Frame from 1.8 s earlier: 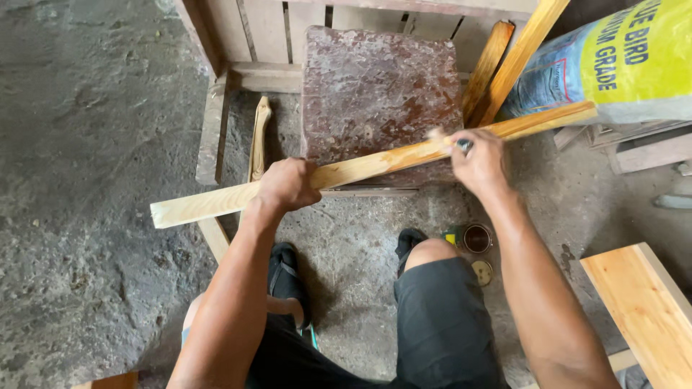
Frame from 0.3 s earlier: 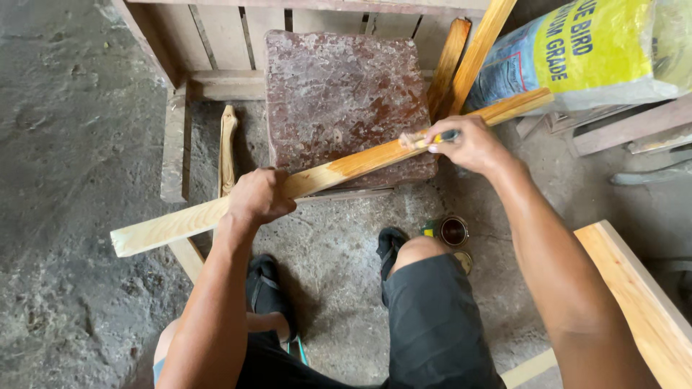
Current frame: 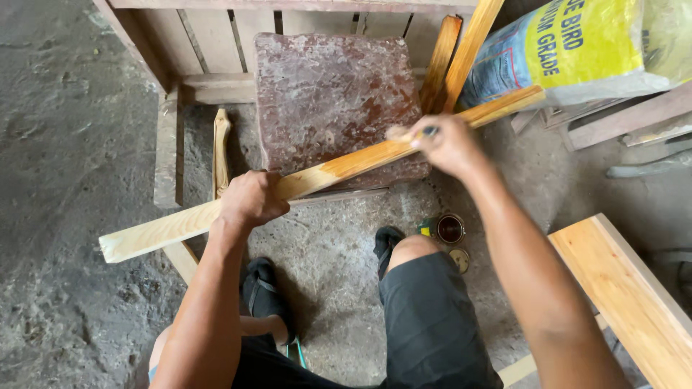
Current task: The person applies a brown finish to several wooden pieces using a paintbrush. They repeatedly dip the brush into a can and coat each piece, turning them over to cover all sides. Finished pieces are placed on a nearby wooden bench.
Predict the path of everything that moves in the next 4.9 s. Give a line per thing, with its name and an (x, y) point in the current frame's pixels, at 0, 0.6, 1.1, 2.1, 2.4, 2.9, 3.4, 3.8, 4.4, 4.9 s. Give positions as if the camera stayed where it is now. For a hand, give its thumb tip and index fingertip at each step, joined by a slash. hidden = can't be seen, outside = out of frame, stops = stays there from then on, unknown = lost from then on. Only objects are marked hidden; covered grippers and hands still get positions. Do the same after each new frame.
long curved wooden piece: (328, 173) (370, 163) (366, 161) (355, 158) (340, 155) (330, 163) (334, 158) (340, 152) (337, 161) (331, 159)
yellow-handled paintbrush: (414, 134) (480, 229) (472, 229) (278, 193) (336, 157) (199, 209) (183, 217) (250, 187) (360, 164) (292, 190)
left hand: (279, 202)/(275, 190) (305, 209)/(298, 179) (300, 208)/(280, 168) (125, 200)/(148, 228) (103, 193)/(148, 227) (72, 198)/(146, 206) (78, 198)/(169, 214) (111, 213)/(173, 228) (154, 205)/(158, 204) (157, 226)/(141, 202)
right hand: (425, 132)/(424, 126) (476, 224)/(480, 224) (464, 225)/(469, 227) (265, 196)/(270, 196) (309, 155)/(313, 156) (182, 209)/(184, 204) (179, 216)/(180, 212) (233, 190)/(235, 189) (345, 156)/(348, 154) (286, 186)/(287, 182)

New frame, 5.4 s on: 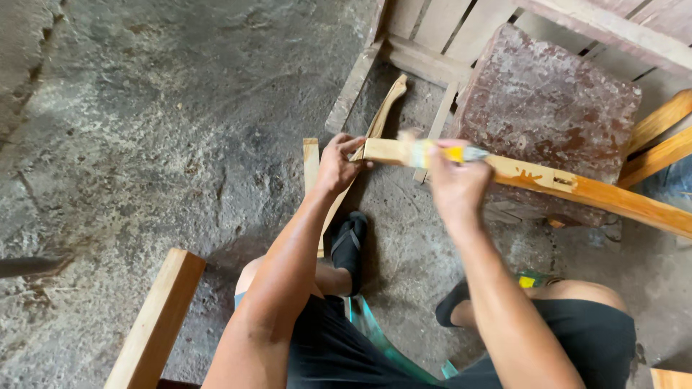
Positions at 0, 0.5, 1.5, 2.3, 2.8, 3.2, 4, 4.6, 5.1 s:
long curved wooden piece: (546, 179) (551, 186) (566, 184) (571, 180) (577, 163) (579, 164) (587, 179) (584, 162) (558, 161)
yellow-handled paintbrush: (443, 153) (407, 149) (556, 173) (598, 210) (603, 182) (428, 134) (591, 191) (589, 169) (446, 146)
left hand: (372, 167)/(365, 142) (375, 168)/(367, 145) (369, 167)/(367, 145) (377, 154)/(376, 143) (372, 127)/(363, 154) (361, 150)/(366, 120) (398, 88)/(399, 63) (367, 120)/(357, 130) (363, 103)/(356, 127)
right hand: (432, 150)/(435, 148) (393, 145)/(394, 141) (553, 165)/(554, 179) (592, 195)/(594, 195) (580, 172)/(586, 169) (421, 136)/(422, 131) (582, 188)/(586, 185) (566, 160)/(568, 162) (440, 135)/(439, 149)

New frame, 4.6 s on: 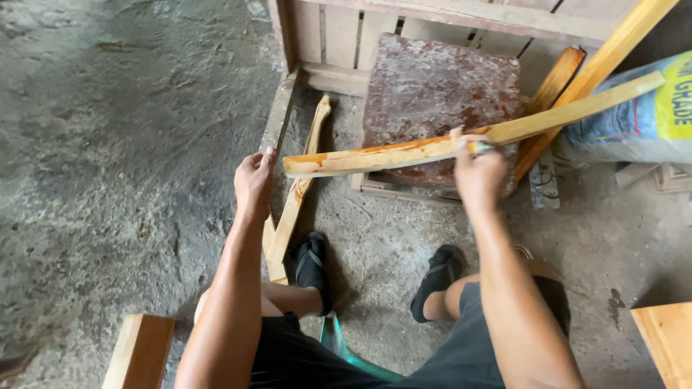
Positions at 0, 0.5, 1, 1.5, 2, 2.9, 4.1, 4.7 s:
long curved wooden piece: (476, 138) (441, 146) (437, 151) (446, 142) (456, 141) (457, 133) (458, 132) (437, 128)
yellow-handled paintbrush: (472, 146) (339, 157) (324, 162) (399, 147) (452, 143) (456, 144) (545, 127) (451, 152)
left hand: (272, 149)/(271, 159) (256, 136)/(266, 157) (250, 135)/(274, 160) (271, 130)/(272, 158) (292, 159)/(268, 152) (293, 168)/(285, 173) (313, 159)/(291, 132) (279, 141)/(265, 153)
right hand: (452, 143)/(455, 144) (329, 149)/(335, 161) (309, 158)/(312, 162) (382, 154)/(384, 162) (455, 138)/(459, 138) (447, 141)/(450, 140) (548, 123)/(550, 128) (449, 146)/(453, 144)

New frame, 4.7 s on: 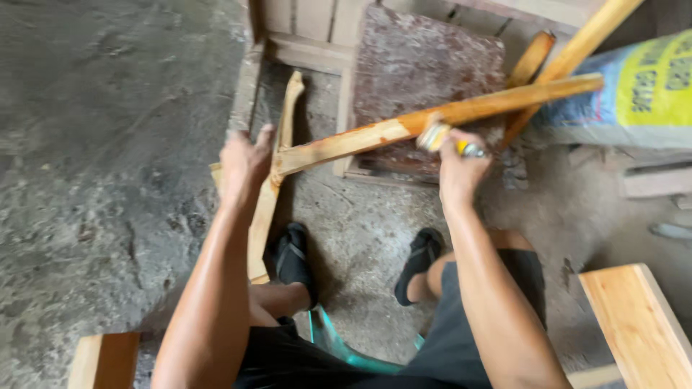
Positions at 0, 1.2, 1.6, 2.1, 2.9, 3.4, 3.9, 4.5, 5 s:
long curved wooden piece: (438, 117) (426, 123) (421, 128) (434, 127) (468, 116) (465, 115) (513, 88) (594, 66) (549, 59)
yellow-handled paintbrush: (451, 142) (284, 164) (316, 150) (347, 151) (392, 150) (537, 152) (547, 158) (575, 167) (572, 162)
left hand: (270, 126)/(251, 139) (251, 113)/(272, 151) (252, 115)/(270, 151) (283, 125)/(269, 149) (307, 171)/(292, 145) (452, 134)/(442, 95) (474, 97)/(468, 91) (622, 16)/(615, 2) (547, 44)/(541, 28)
right hand: (449, 135)/(452, 133) (285, 161)/(294, 173) (297, 153)/(304, 164) (356, 137)/(360, 144) (405, 142)/(404, 141) (523, 147)/(527, 155) (542, 151)/(540, 157) (578, 160)/(575, 163) (574, 156)/(573, 158)

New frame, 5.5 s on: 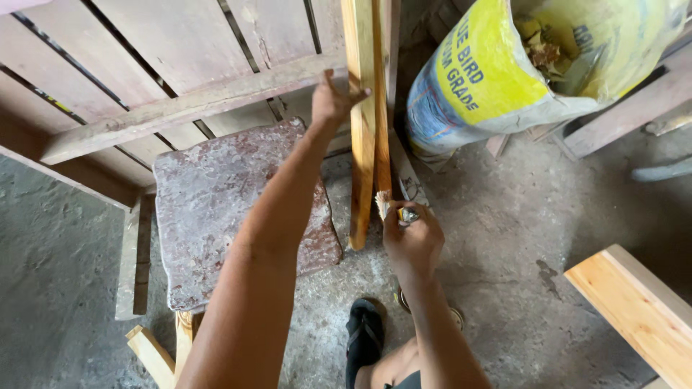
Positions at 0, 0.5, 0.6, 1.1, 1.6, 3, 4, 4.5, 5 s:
long curved wooden piece: (362, 103) (329, 135) stops
yellow-handled paintbrush: (397, 211) (368, 210) (354, 220) (196, 331) (189, 313) (465, 288) (341, 236) (260, 254) (228, 285)
short curved wooden slat with tenons: (155, 362) (155, 362) (155, 362) (155, 362) (156, 371) (288, 243) (253, 252) (238, 255) (240, 252)
left hand: (368, 92)/(329, 72) (326, 191)/(306, 153) (285, 228)/(262, 188) (178, 377)/(154, 386) outside (247, 318)/(231, 292) (209, 311)/(217, 305) (204, 312)/(209, 312) (209, 310)/(213, 311)
right hand: (397, 203)/(399, 201) (358, 209)/(361, 208) (342, 217)/(347, 216) (198, 331)/(192, 328) (194, 317)/(189, 314) (455, 283)/(462, 284) (338, 240)/(340, 230) (247, 263)/(247, 255) (218, 292)/(220, 282)

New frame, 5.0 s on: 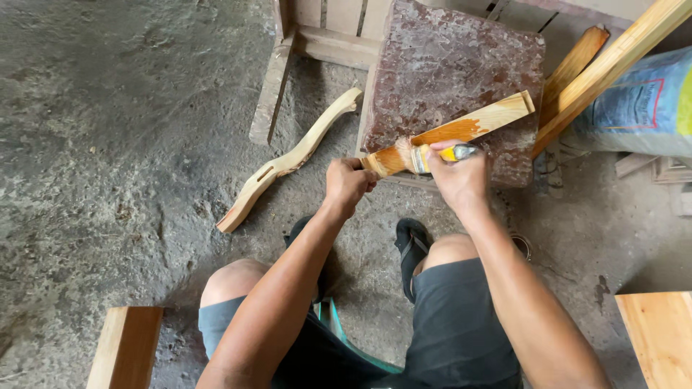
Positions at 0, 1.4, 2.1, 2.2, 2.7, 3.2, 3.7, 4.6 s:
yellow-handled paintbrush: (437, 156) (545, 129) (506, 138) (469, 149) (442, 152) (457, 153) (544, 142) (414, 142)
short curved wooden slat with tenons: (446, 134) (443, 139) (451, 141) (455, 140) (456, 140) (468, 142) (463, 142) (467, 137)
left hand: (375, 172)/(374, 175) (369, 169)/(369, 170) (369, 163)/(367, 152) (372, 163)/(369, 149) (374, 165)/(375, 148) (375, 167)/(382, 150) (374, 168)/(383, 151) (376, 162)/(375, 147)
right hand: (423, 157)/(425, 150) (529, 129)/(532, 124) (490, 136)/(494, 131) (466, 146)/(468, 141) (427, 154)/(428, 149) (468, 150)/(471, 145) (522, 145)/(523, 143) (426, 142)/(430, 149)

